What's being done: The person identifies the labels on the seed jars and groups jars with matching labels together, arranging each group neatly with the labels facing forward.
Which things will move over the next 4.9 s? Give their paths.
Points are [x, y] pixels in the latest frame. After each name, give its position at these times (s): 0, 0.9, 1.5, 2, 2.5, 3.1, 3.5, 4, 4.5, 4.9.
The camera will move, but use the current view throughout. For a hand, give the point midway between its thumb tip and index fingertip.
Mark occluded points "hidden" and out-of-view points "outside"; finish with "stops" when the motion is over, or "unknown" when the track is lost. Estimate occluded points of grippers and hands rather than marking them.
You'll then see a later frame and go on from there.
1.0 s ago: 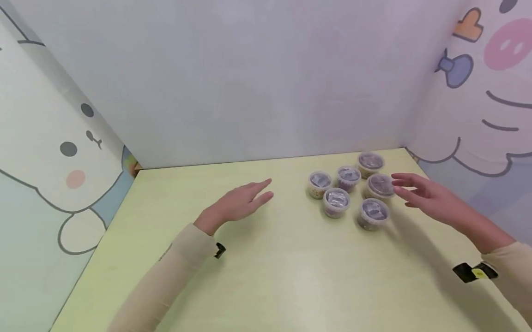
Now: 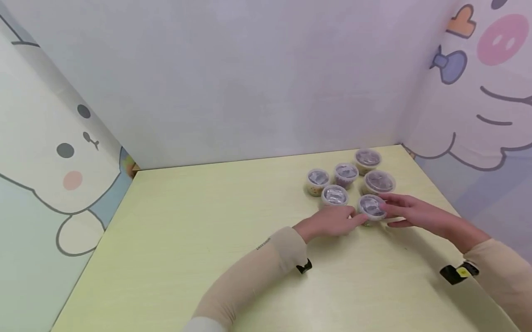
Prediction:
seed jar with purple label: [372, 210] [371, 210] [364, 202] [329, 179] [291, 160] [275, 169] [274, 172] [273, 170] [269, 169] [266, 167]
left hand: [363, 224] [363, 224] [355, 212] [322, 187] [284, 162] [268, 169] [267, 172] [264, 169] [261, 162] [259, 159]
right hand: [385, 203] [381, 205] [378, 196] [339, 171] [297, 148] [281, 159] [280, 162] [280, 162] [277, 160] [273, 157]

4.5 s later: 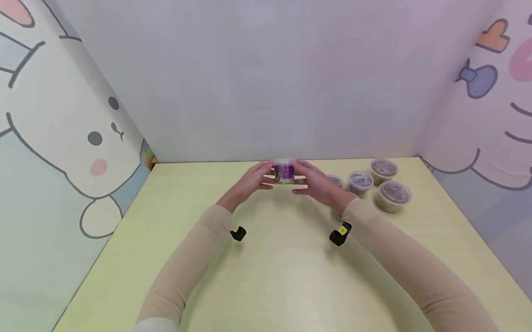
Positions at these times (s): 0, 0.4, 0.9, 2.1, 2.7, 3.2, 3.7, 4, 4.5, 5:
seed jar with purple label: [283, 171] [281, 168] [276, 173] [268, 176] [242, 173] [236, 177] stops
left hand: [276, 163] [275, 160] [275, 164] [261, 167] [233, 163] [226, 166] [223, 165] [223, 167] [221, 164] [257, 155]
right hand: [293, 162] [289, 159] [283, 164] [276, 172] [251, 170] [242, 172] [240, 171] [239, 172] [240, 175] [278, 176]

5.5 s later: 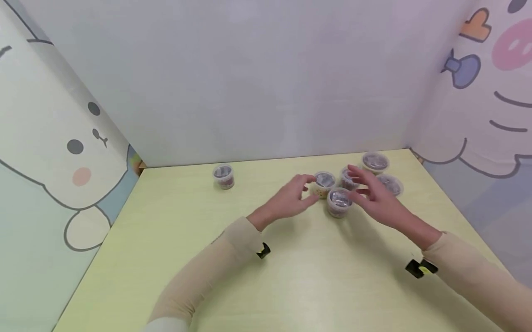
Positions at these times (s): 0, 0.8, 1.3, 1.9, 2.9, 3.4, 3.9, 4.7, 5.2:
seed jar with purple label: [338, 202] [342, 202] [343, 203] [334, 198] [293, 179] [291, 180] [291, 182] [288, 182] [286, 179]
left hand: [318, 188] [340, 202] [340, 202] [330, 191] [289, 166] [289, 168] [290, 170] [282, 166] [279, 163]
right hand: [350, 181] [358, 198] [354, 203] [344, 195] [304, 177] [299, 178] [297, 175] [294, 173] [294, 170]

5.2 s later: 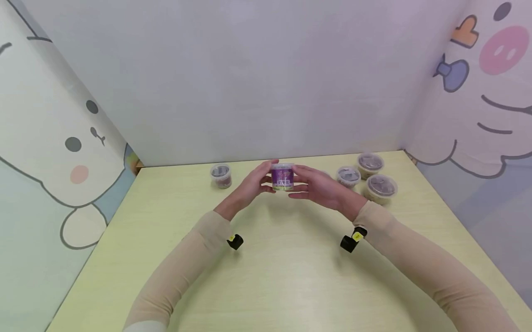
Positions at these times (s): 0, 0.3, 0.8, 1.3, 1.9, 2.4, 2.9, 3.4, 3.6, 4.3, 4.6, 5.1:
seed jar with purple label: [283, 177] [283, 178] [281, 179] [280, 179] [272, 183] [259, 180] [251, 179] [245, 177] [244, 176] stops
left hand: [276, 162] [277, 164] [276, 163] [273, 164] [266, 168] [251, 169] [240, 172] [236, 172] stops
right hand: [291, 169] [291, 170] [293, 169] [290, 170] [281, 174] [266, 172] [257, 173] [250, 171] [250, 170] [245, 168] stops

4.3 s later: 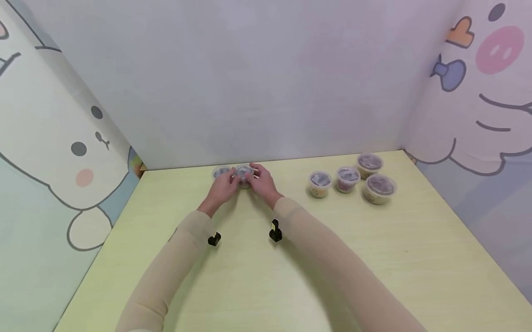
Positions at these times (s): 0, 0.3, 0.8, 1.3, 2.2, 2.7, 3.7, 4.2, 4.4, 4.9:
seed jar with orange label: [319, 184] [319, 184] [319, 184] [319, 184] [319, 184] [319, 182] [318, 183] [314, 184] [312, 185] [300, 181]
left hand: [236, 172] [235, 171] [234, 170] [242, 172] [307, 184] [315, 181] [316, 182] [313, 183] [308, 183] [296, 174]
right hand: [246, 169] [245, 169] [245, 167] [260, 167] [314, 166] [327, 173] [325, 180] [323, 183] [320, 186] [311, 183]

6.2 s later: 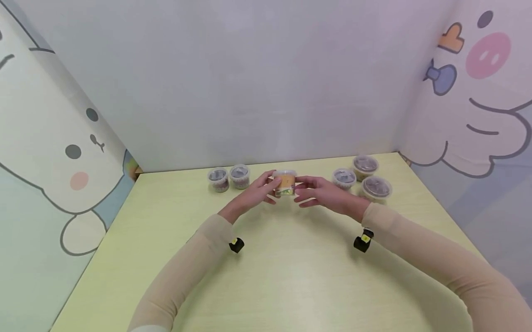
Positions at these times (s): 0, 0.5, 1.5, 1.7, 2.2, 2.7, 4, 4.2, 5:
right hand: [295, 187] [294, 187] [292, 185] [291, 185] [290, 184] [291, 185] [289, 179] stops

